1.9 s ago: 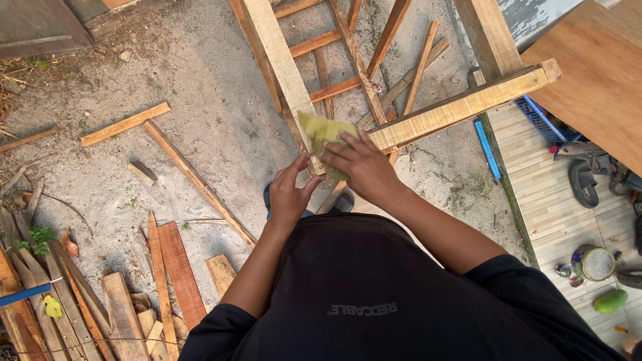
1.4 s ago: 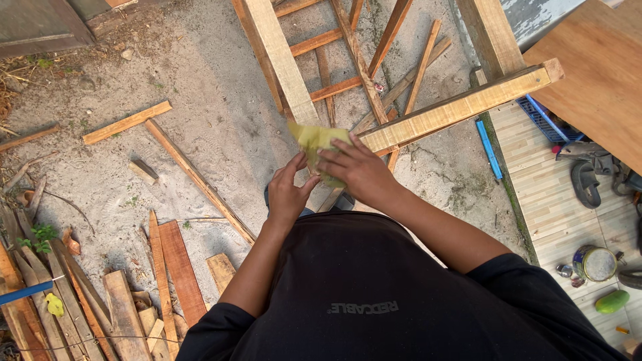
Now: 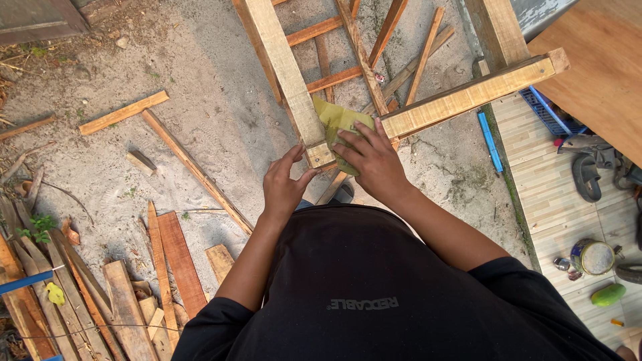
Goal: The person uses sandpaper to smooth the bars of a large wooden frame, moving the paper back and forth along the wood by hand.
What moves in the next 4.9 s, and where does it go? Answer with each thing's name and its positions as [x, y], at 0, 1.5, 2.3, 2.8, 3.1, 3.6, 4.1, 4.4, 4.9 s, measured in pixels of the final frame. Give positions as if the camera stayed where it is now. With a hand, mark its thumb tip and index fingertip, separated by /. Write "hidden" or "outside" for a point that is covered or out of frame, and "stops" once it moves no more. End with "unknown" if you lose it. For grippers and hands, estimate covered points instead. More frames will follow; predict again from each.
yellow-green sheet of sandpaper: [342, 130] [334, 136] [345, 141] [362, 138] [352, 132] [342, 128] [341, 134] [336, 135] [324, 128]
left hand: [318, 171]/[300, 142] [323, 171]/[304, 141] [324, 172]/[306, 143] [331, 177]/[326, 152] [323, 184]/[323, 159] [293, 184]/[297, 158] [284, 177]/[299, 144] [288, 157]/[308, 126] [273, 129]/[295, 105]
right hand: [347, 173]/[330, 153] [347, 168]/[326, 154] [359, 176]/[333, 160] [378, 175]/[351, 155] [358, 176]/[335, 147] [333, 157]/[334, 137] [321, 158]/[331, 140] [313, 157]/[323, 140] [301, 145]/[308, 122]

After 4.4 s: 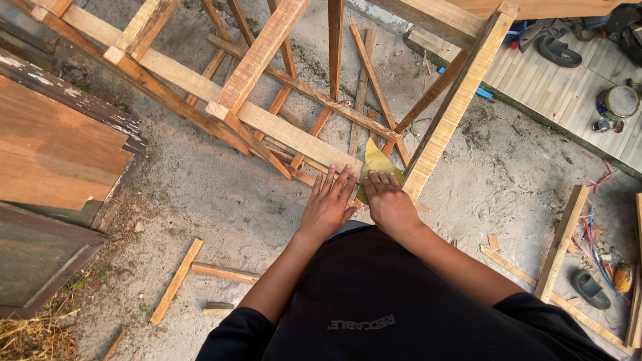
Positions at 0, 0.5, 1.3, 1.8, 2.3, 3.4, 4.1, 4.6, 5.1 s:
yellow-green sheet of sandpaper: [378, 166] [363, 168] [300, 137] [293, 129] [369, 170] [308, 136] [304, 137] [390, 173] [375, 167]
left hand: [355, 211]/[354, 176] [325, 200]/[330, 169] [262, 167]/[267, 129] [263, 168]/[269, 129] [285, 198]/[306, 158] [264, 167]/[271, 135] [269, 171]/[283, 137] [288, 195]/[309, 156] [289, 191]/[304, 156]
right hand: [374, 196]/[370, 177] [358, 194]/[348, 174] [284, 160]/[281, 138] [283, 153]/[276, 133] [351, 198]/[348, 170] [294, 165]/[292, 141] [294, 162]/[288, 140] [372, 195]/[371, 168] [356, 194]/[355, 167]

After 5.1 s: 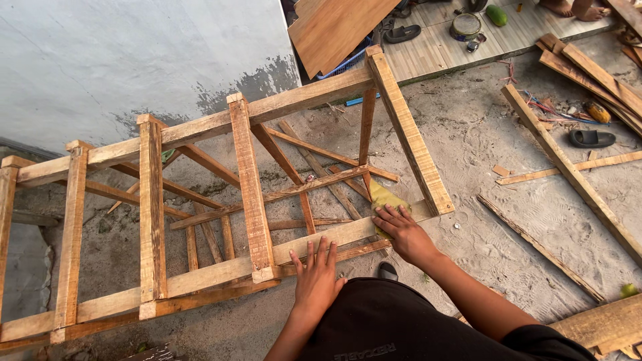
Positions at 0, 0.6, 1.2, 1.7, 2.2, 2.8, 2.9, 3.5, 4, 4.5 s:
yellow-green sheet of sandpaper: [386, 202] [302, 234] [351, 215] [399, 198] [345, 218] [307, 233] [317, 231] [405, 200] [360, 214] [305, 235]
left hand: [346, 280]/[331, 243] [307, 285]/[292, 253] [331, 281]/[321, 245] [338, 286]/[324, 242] [334, 277]/[321, 247] [313, 284]/[301, 256] [314, 282]/[302, 255] [339, 291]/[330, 244] [334, 279]/[321, 244] [308, 290]/[295, 257]
right hand: [393, 233]/[373, 215] [309, 263]/[293, 252] [362, 245]/[340, 229] [409, 226]/[385, 208] [356, 249]/[337, 234] [318, 263]/[301, 252] [328, 259]/[310, 246] [407, 228]/[393, 209] [364, 246]/[348, 227] [313, 265]/[298, 253]

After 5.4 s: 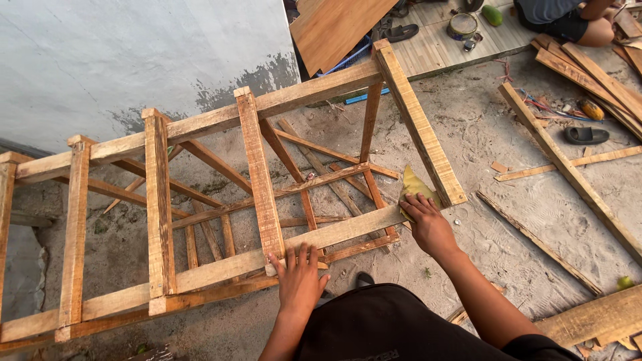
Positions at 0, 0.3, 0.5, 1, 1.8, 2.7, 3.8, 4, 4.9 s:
yellow-green sheet of sandpaper: [416, 191] [371, 205] [328, 220] [300, 228] [260, 252] [244, 255] [277, 236] [248, 253] [301, 235]
left hand: [328, 276]/[311, 247] [328, 274]/[311, 244] [316, 279]/[303, 249] [261, 293]/[252, 261] [217, 292]/[229, 263] [212, 292]/[223, 255] stops
right hand: [410, 216]/[399, 198] [370, 235]/[359, 218] [332, 245]/[320, 231] [298, 262]/[291, 242] [261, 281]/[247, 267] [246, 282]/[236, 271] [274, 265]/[267, 250] [255, 276]/[245, 263] [290, 261]/[284, 242]

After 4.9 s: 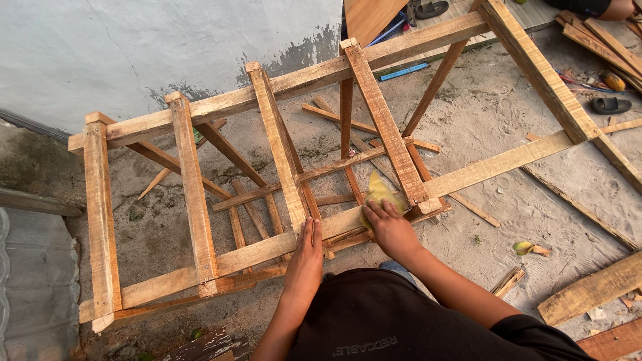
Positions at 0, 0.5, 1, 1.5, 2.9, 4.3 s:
yellow-green sheet of sandpaper: [383, 198] [387, 195] [368, 198] [339, 216] [366, 195] [382, 189]
left hand: [304, 256]/[315, 221] [305, 253]/[316, 220] [306, 253]/[316, 221] [308, 253]/[318, 221] [322, 259]/[326, 223] [335, 261]/[317, 218]
right hand: [374, 223]/[365, 206] [387, 219]/[373, 202] [368, 222]/[354, 209] [349, 241]/[334, 230] [362, 221]/[347, 205] [382, 216]/[366, 196]

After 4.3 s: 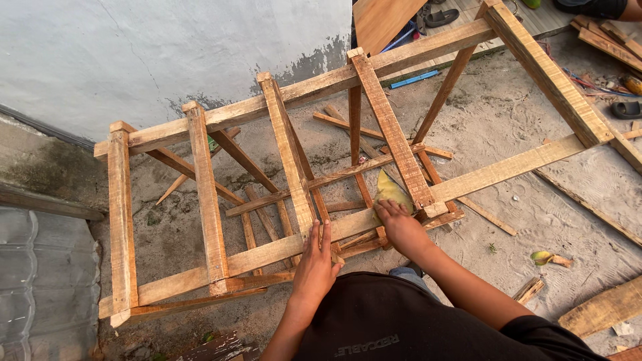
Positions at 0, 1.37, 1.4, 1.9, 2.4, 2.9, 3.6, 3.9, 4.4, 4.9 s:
yellow-green sheet of sandpaper: [391, 195] [339, 217] [344, 216] [338, 221] [337, 220] [337, 222] [348, 215] [375, 200] [385, 197] [387, 199]
right hand: [391, 221]/[375, 201] [354, 240]/[337, 227] [356, 240]/[338, 227] [348, 250]/[333, 238] [349, 255]/[335, 240] [347, 253]/[334, 238] [360, 237]/[348, 223] [371, 227]/[360, 212] [392, 224]/[385, 203] [395, 224]/[383, 205]

